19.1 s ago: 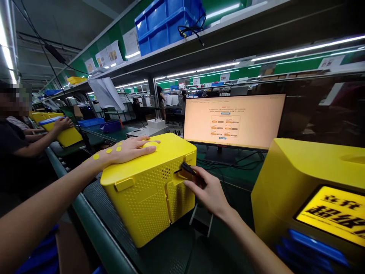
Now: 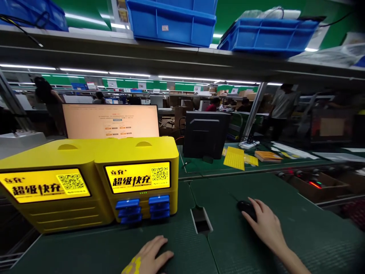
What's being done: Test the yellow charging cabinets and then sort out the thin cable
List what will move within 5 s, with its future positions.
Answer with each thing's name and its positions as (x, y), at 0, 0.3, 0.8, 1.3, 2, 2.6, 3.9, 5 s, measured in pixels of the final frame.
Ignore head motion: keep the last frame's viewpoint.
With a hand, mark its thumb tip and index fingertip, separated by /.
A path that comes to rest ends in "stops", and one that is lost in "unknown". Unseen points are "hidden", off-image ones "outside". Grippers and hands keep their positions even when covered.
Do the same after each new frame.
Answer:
thin black cable with white connector: (185, 164) (185, 164) (185, 164) (190, 146) (192, 152) (186, 151) (189, 151) (192, 156)
right hand: (246, 209)/(247, 200) (205, 180)/(205, 172) (192, 172)/(190, 175) (203, 143)/(200, 143) (193, 143)/(192, 148) (187, 131)/(185, 136) (191, 143)/(186, 146) (191, 148)/(190, 150)

